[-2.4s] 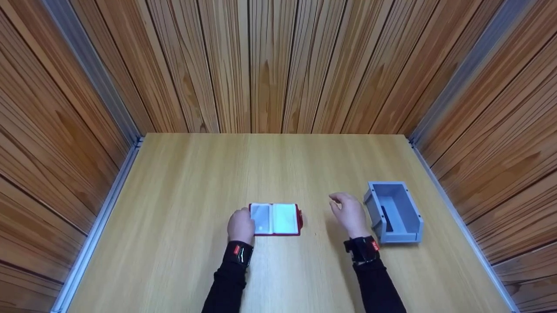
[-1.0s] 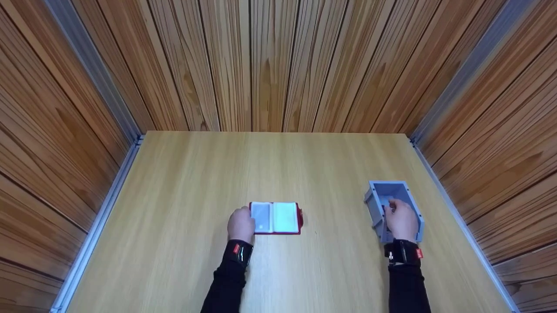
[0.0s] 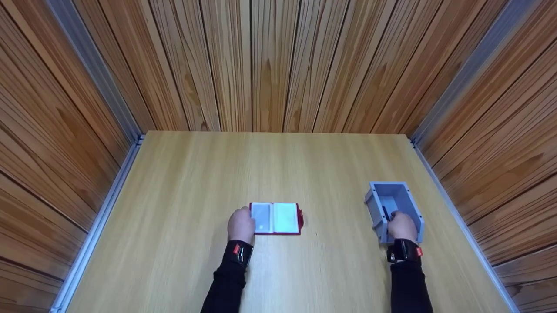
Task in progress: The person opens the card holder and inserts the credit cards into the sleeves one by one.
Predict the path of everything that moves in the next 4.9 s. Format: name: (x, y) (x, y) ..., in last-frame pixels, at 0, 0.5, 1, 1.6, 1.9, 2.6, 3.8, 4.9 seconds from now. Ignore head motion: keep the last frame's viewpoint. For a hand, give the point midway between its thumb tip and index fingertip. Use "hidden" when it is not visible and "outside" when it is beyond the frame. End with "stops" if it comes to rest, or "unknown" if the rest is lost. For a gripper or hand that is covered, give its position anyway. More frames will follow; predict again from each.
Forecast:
black credit card with chip: (386, 214) (386, 214) (386, 213) (386, 214) (386, 213) (386, 211) (393, 202) (361, 192)
right hand: (396, 218) (397, 218) (396, 219) (394, 219) (393, 217) (393, 214) (409, 198) (375, 188)

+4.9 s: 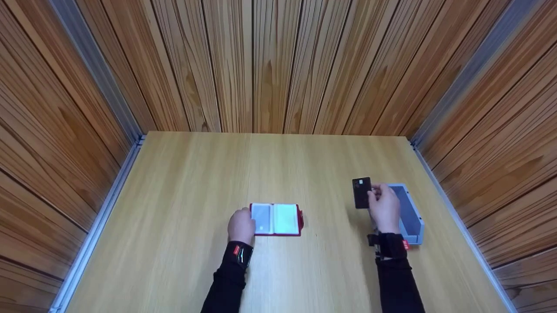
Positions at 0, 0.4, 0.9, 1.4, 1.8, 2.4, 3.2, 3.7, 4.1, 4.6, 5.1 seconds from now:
black credit card with chip: (362, 193) (342, 196) (324, 198) (304, 203) (295, 205) (282, 211) (279, 213) (278, 217) (277, 218) (274, 218) (271, 219)
right hand: (375, 189) (355, 193) (336, 196) (317, 202) (306, 204) (294, 209) (290, 211) (290, 214) (288, 215) (286, 215) (283, 215)

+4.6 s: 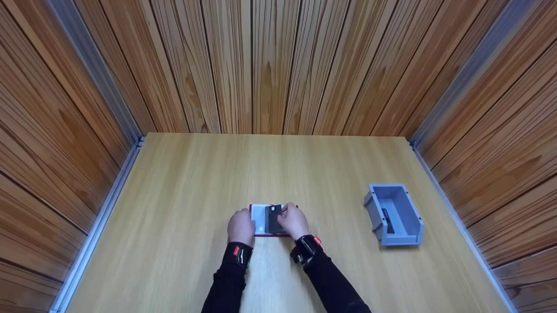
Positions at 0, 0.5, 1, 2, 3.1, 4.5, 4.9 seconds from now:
black credit card with chip: (274, 219) (271, 220) (267, 220) (261, 220) stops

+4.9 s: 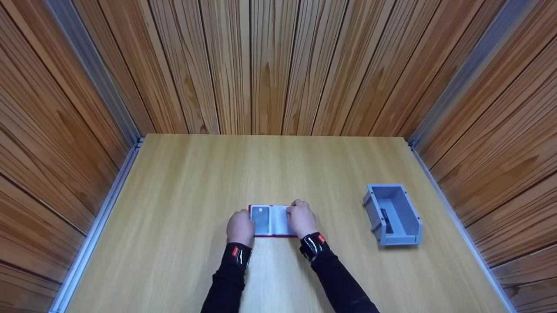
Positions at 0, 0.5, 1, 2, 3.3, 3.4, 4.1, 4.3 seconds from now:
right hand: (292, 214) (289, 217) (284, 218) (277, 213) stops

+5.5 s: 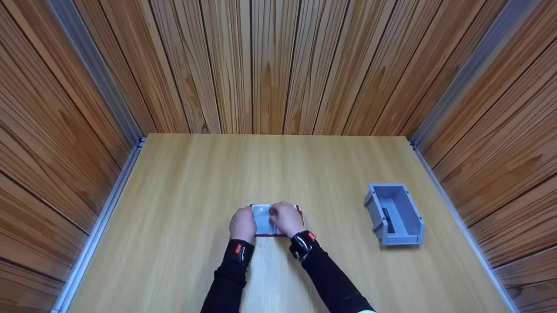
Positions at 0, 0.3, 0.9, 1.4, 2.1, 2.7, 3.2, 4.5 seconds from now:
right hand: (275, 215) (278, 213) (297, 206) (345, 196) (393, 200) (396, 214) (395, 219) unknown

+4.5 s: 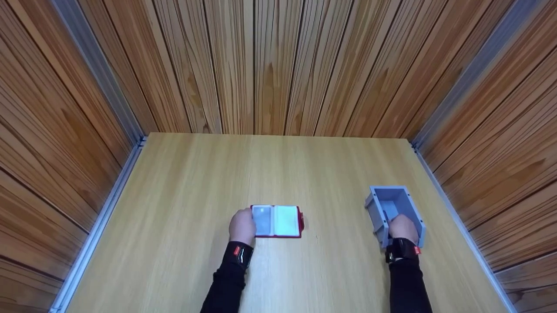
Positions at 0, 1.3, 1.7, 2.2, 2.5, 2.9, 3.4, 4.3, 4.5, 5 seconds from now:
black VIP card: hidden (387, 217) (387, 217) (391, 214) (395, 209) (396, 201) (384, 193) (353, 194) (346, 196) (330, 201)

